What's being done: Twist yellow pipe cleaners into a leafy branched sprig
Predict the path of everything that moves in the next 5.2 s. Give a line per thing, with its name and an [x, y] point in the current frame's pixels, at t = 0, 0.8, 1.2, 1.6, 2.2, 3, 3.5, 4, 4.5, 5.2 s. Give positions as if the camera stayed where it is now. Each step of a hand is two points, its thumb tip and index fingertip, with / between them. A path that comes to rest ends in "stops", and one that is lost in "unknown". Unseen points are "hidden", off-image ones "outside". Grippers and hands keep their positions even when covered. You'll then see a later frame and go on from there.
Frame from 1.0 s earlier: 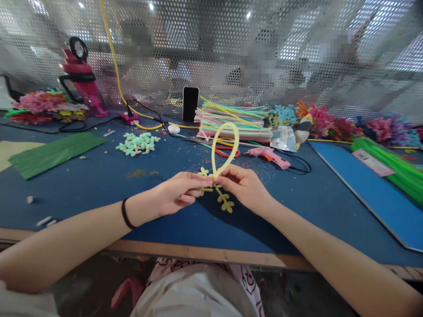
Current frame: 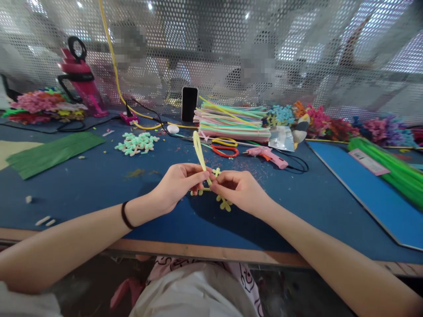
yellow pipe cleaner: [201, 158] [197, 161] [194, 163] [193, 165] [188, 158] [194, 174] [199, 190] [207, 193] [213, 193] [213, 195]
left hand: [213, 175]/[213, 176] [202, 161]/[204, 162] [197, 159]/[199, 160] [190, 156]/[190, 157] [176, 141]/[174, 140] [202, 169]/[206, 176] [217, 187]/[211, 191] [221, 193]/[216, 197] [218, 195]/[213, 197] [216, 198]/[212, 199]
right hand: [210, 186]/[214, 192] [210, 187]/[212, 191] [210, 186]/[211, 191] [212, 187]/[212, 191] [213, 187]/[213, 191] [217, 176]/[217, 173] [218, 187]/[212, 180] [216, 189]/[211, 188] [216, 188]/[219, 193] [216, 189]/[217, 194]

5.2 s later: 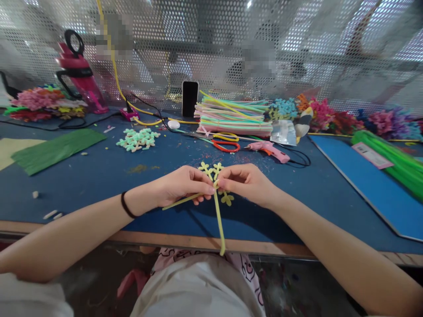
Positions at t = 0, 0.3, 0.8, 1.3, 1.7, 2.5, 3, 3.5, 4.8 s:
yellow pipe cleaner: [215, 189] [216, 190] [215, 189] [214, 186] [214, 191] [213, 188] [213, 177] stops
left hand: [218, 192]/[214, 193] [218, 194]/[215, 195] [216, 192]/[209, 196] [214, 190]/[209, 192] [214, 197]/[206, 197] [210, 188]/[205, 192] [215, 172]/[208, 177] [222, 181]/[216, 184] [220, 176]/[214, 181]
right hand: [218, 183]/[219, 189] [218, 184]/[218, 187] [218, 186]/[219, 188] [216, 186]/[216, 186] [218, 189]/[213, 184] [211, 183]/[218, 190] [215, 173]/[214, 182] [220, 185]/[226, 192] [219, 175]/[220, 171]

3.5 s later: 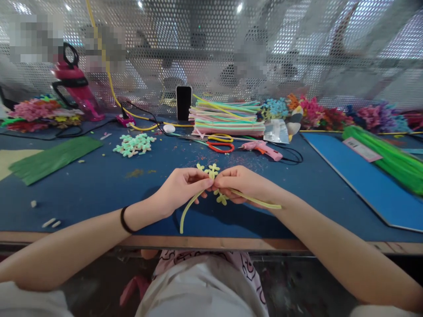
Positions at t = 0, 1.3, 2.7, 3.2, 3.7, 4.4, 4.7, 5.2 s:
left hand: [216, 181]/[211, 185] [213, 176]/[209, 181] [213, 180]/[207, 186] [212, 178]/[208, 184] [212, 177]/[208, 183] [206, 166]/[204, 172] [212, 172]/[207, 177] [214, 180]/[213, 162]
right hand: [215, 185]/[220, 191] [213, 175]/[214, 171] [217, 185]/[213, 186] [215, 170]/[217, 183] [209, 176]/[213, 185] [209, 182]/[209, 183] [205, 187]/[213, 194] [210, 177]/[212, 183]

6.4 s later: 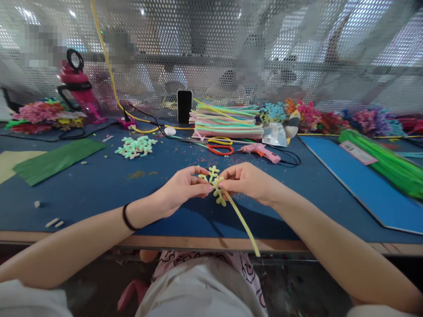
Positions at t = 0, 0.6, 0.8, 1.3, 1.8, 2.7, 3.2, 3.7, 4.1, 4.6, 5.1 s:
yellow pipe cleaner: [217, 185] [229, 162] [234, 157] [215, 181] [214, 183] [211, 181] [212, 180] [211, 183] stops
left hand: [216, 187]/[209, 175] [215, 187]/[216, 192] [217, 211]/[222, 218] [215, 182]/[211, 181] [214, 180]/[212, 180] [213, 180]/[208, 184] [211, 178]/[209, 186] [211, 177]/[207, 185] [215, 180]/[210, 187] [215, 184]/[213, 183] [207, 186]/[209, 185]
right hand: [216, 186]/[218, 188] [226, 158]/[235, 168] [230, 154]/[238, 163] [214, 181]/[219, 187] [211, 182]/[216, 190] [210, 183]/[216, 190] [216, 182]/[214, 189] [212, 184]/[215, 183] [212, 180]/[212, 178] [220, 186]/[213, 183] [214, 186]/[216, 189]

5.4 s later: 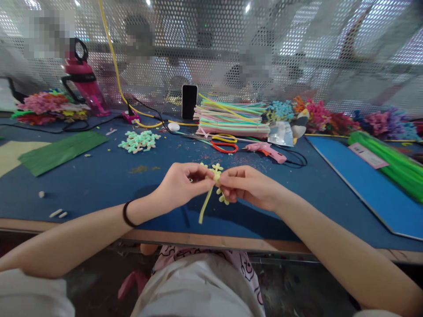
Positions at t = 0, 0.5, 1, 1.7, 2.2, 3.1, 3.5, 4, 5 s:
yellow pipe cleaner: [215, 180] [218, 183] [213, 174] [216, 174] [220, 188] [217, 175] stops
left hand: [213, 182]/[214, 183] [219, 187]/[216, 188] [215, 172]/[211, 176] [216, 176]/[209, 164] [206, 210]/[204, 216] [208, 180]/[214, 176] [214, 178]/[214, 175] [214, 177]/[210, 183] [212, 187]/[218, 168]
right hand: [218, 182]/[221, 188] [223, 189]/[225, 198] [213, 178]/[216, 184] [218, 173]/[217, 188] [218, 192]/[218, 194] [216, 176]/[218, 183] [217, 175]/[216, 178] [216, 179]/[214, 180] [218, 176]/[219, 181]

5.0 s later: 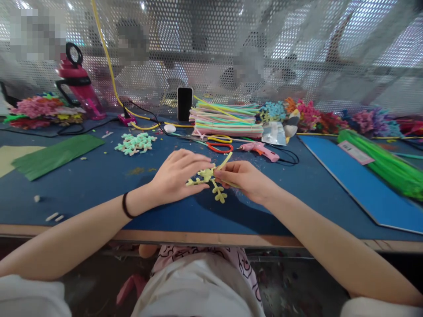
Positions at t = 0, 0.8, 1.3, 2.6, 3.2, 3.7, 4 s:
yellow pipe cleaner: [210, 174] [208, 174] [209, 175] [212, 186] [210, 174] [208, 168] [206, 168]
left hand: [207, 185]/[213, 167] [209, 172]/[205, 172] [209, 175]/[206, 175] [205, 189]/[212, 185] [209, 176]/[205, 178] [209, 168]/[209, 173] [204, 166]/[201, 171]
right hand: [212, 174]/[214, 180] [210, 177]/[210, 178] [215, 171]/[212, 171] [213, 181]/[214, 189] [214, 177]/[210, 179] [220, 181]/[210, 180] [212, 176]/[209, 172]

